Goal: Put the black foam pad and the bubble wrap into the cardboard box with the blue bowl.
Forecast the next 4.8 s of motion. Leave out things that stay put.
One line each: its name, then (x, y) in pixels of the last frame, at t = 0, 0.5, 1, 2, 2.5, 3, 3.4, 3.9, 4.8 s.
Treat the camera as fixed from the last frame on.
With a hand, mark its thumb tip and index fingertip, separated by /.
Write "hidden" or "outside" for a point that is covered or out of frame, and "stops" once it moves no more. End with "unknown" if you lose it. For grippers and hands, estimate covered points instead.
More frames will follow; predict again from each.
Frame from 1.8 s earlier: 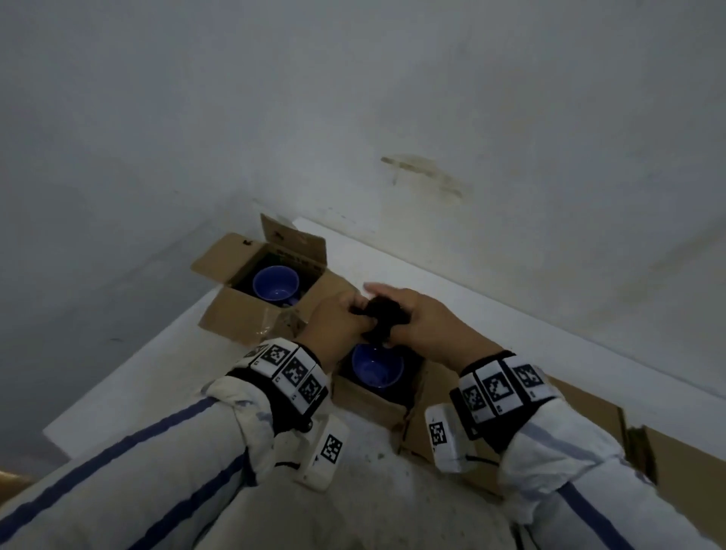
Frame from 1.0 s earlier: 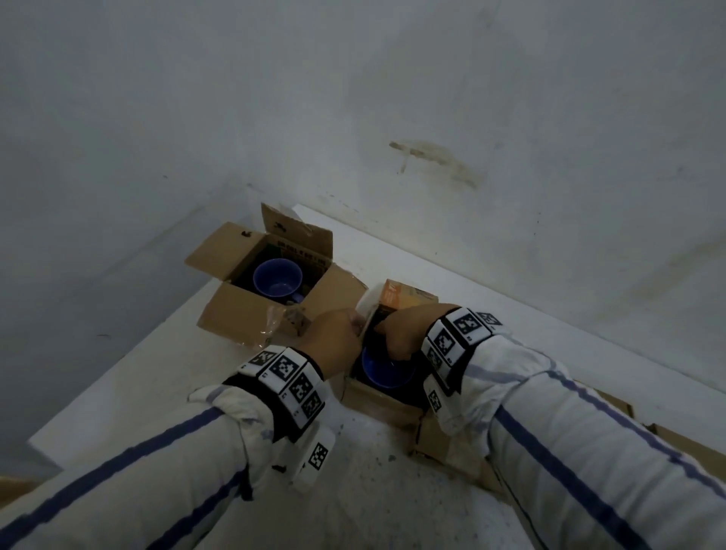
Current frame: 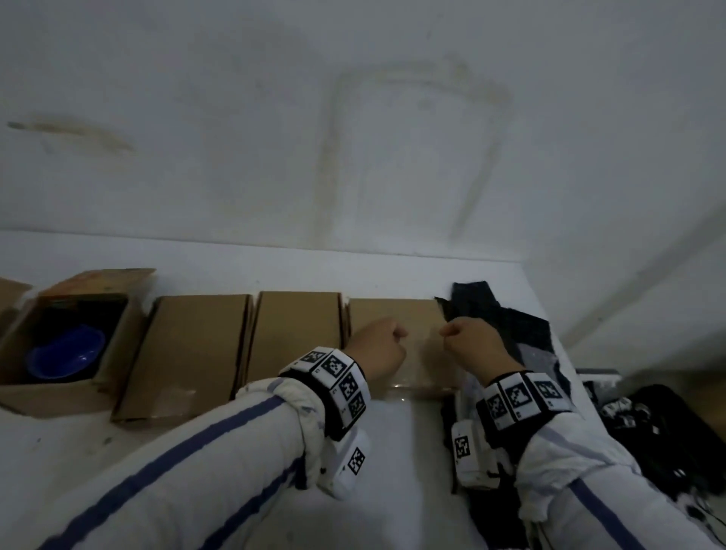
black foam strip: (490, 318) (505, 342) (409, 284) outside outside outside hidden hidden hidden
thin bubble wrap sheet: (531, 363) (531, 363) (531, 363) (531, 363) (531, 363) (531, 363) (531, 363) (531, 363) (510, 370)
left hand: (397, 348)/(405, 334) (427, 357)/(434, 346) (405, 323)/(401, 308) outside outside outside (113, 315)/(118, 309) (391, 345)/(400, 333) (426, 356)/(435, 349)
right hand: (450, 338)/(439, 339) (509, 370)/(506, 370) (420, 289)/(397, 261) (12, 332)/(9, 326) (10, 364)/outside (23, 364)/(22, 374) (131, 318)/(131, 333) (411, 333)/(408, 342) (468, 382)/(467, 382)

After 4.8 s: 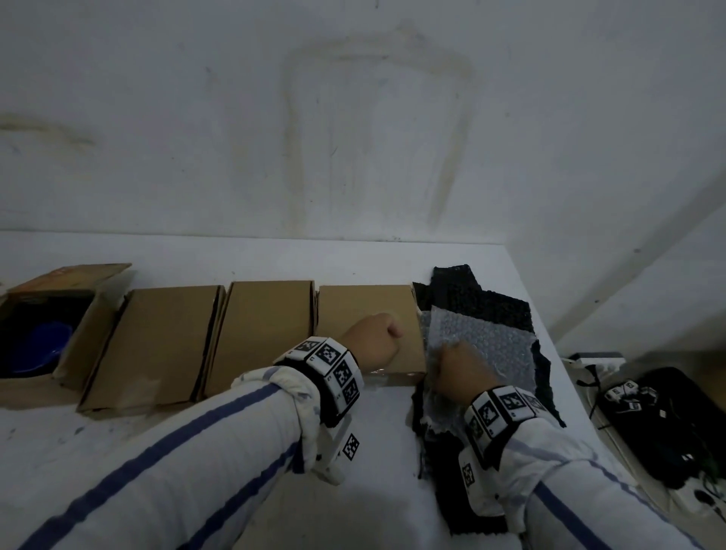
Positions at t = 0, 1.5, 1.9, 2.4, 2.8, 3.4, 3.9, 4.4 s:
thin bubble wrap sheet: (481, 353) (129, 316) outside outside outside (16, 341) outside outside
left hand: (389, 340)/(400, 333) (125, 302)/(108, 251) outside outside outside outside/(29, 318) outside/(23, 333) outside/(19, 329)
right hand: (437, 366)/(439, 366) (169, 286)/(178, 299) (15, 301)/(20, 286) (41, 270)/(30, 261) (77, 285)/(69, 289) (72, 321)/(73, 315) (49, 371)/(55, 367) (35, 355)/(45, 363)

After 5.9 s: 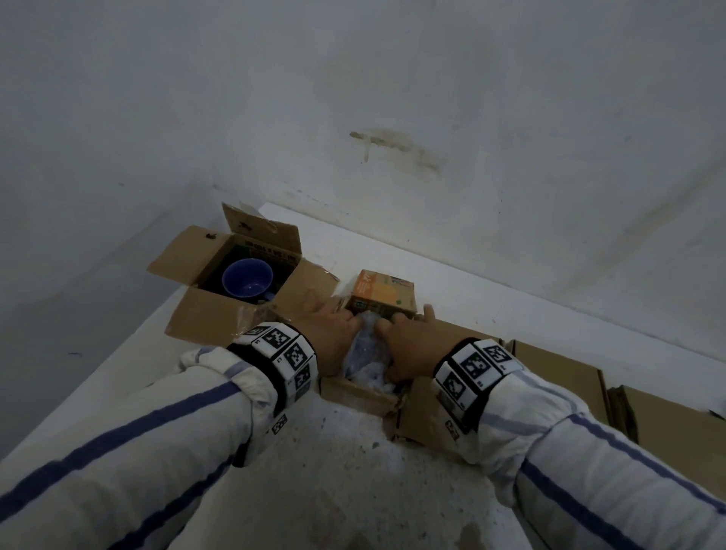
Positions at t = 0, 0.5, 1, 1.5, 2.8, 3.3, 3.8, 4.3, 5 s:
square black foam pad: hidden hidden hidden outside (463, 333) (392, 299) (369, 336) (372, 348) (370, 346)
left hand: (341, 361)/(361, 316) (376, 332)/(396, 316) (709, 468)/(712, 452) outside (410, 319)/(404, 303) (345, 289)/(339, 300) (339, 331)/(339, 330) (351, 354)/(369, 322) (343, 334)/(343, 325)
right hand: (385, 370)/(377, 324) (434, 344)/(420, 334) (725, 469)/(714, 472) outside (509, 334)/(534, 321) (442, 302)/(432, 292) (408, 361)/(408, 333) (386, 376)/(384, 333) (395, 365)/(400, 353)

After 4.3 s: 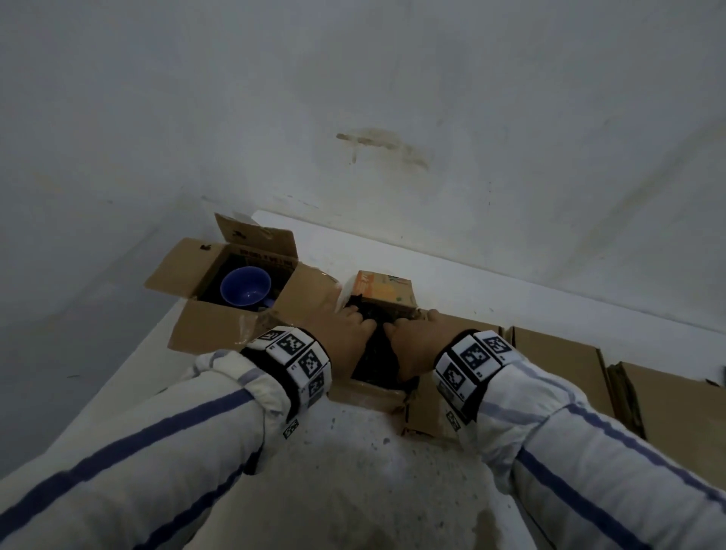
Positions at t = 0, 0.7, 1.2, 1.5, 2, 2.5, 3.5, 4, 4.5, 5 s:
large black foam pad with pointed corner: outside outside outside outside outside outside (690, 462) (531, 371) (428, 287) (377, 318)
left hand: (355, 353)/(371, 321) (346, 334)/(345, 325) (340, 338)/(346, 324) (343, 348)/(366, 310) (472, 355)/(479, 346) outside outside (571, 326)/(553, 324) (404, 272)/(401, 276) (360, 330)/(352, 311)
right hand: (391, 371)/(386, 330) (399, 360)/(403, 349) (396, 377)/(401, 354) (396, 381)/(404, 362) (481, 355)/(470, 356) outside outside (667, 401)/(687, 384) (497, 280)/(499, 273) (345, 364)/(354, 361)

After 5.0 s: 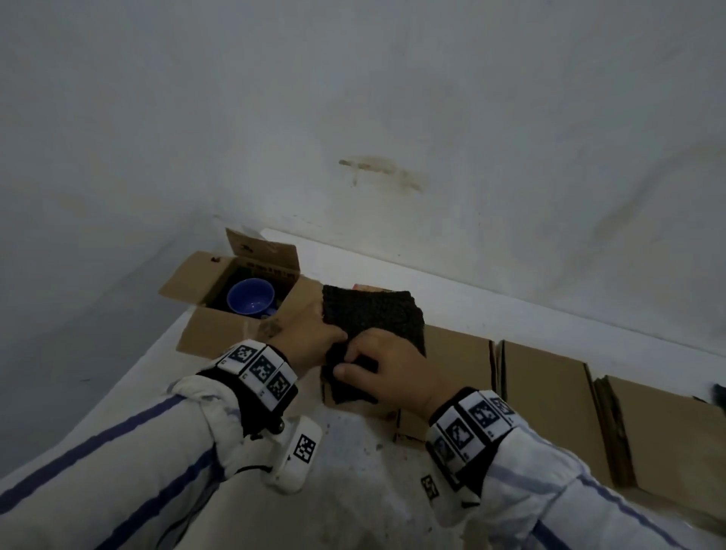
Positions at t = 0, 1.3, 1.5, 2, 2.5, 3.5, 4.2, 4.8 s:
large black foam pad with pointed corner: (373, 329) (374, 337) (371, 340) (372, 350) (373, 355) (372, 354) (353, 350) (353, 350)
left hand: (354, 335)/(348, 319) (351, 317)/(371, 309) (349, 326)/(338, 319) (350, 375)/(358, 322) (348, 368)/(365, 320) (345, 364)/(362, 331) (650, 446)/(645, 437) outside
right hand: (338, 365)/(348, 363) (397, 333)/(390, 298) (399, 335)/(412, 306) (387, 362)/(395, 334) (391, 357)/(389, 335) (390, 375)/(393, 365) (653, 428)/(663, 446) outside

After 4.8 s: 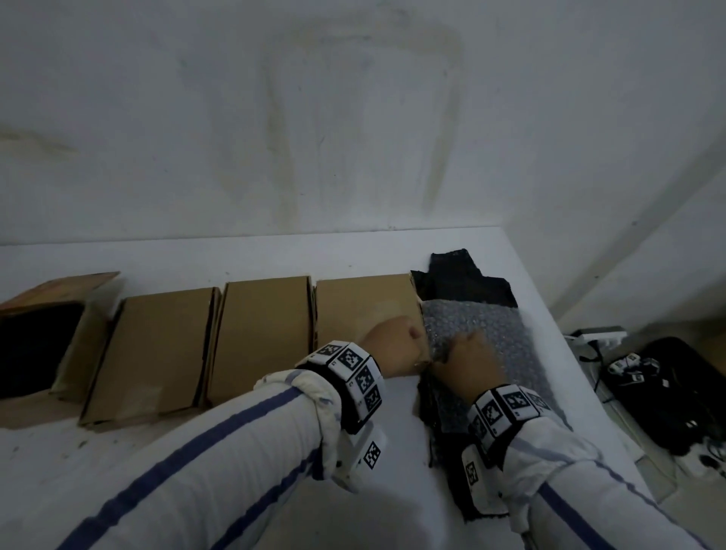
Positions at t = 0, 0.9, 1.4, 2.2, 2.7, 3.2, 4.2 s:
rectangular bubble wrap sheet: (485, 349) (333, 315) (47, 339) outside outside outside outside
left hand: (415, 341)/(421, 341) (304, 281)/(309, 291) (42, 334)/(40, 333) outside outside outside outside
right hand: (430, 361)/(455, 349) (377, 292)/(383, 286) (198, 300)/(186, 287) outside/(21, 211) (30, 288)/(48, 266) (38, 307)/(29, 292) (59, 307)/(62, 307)

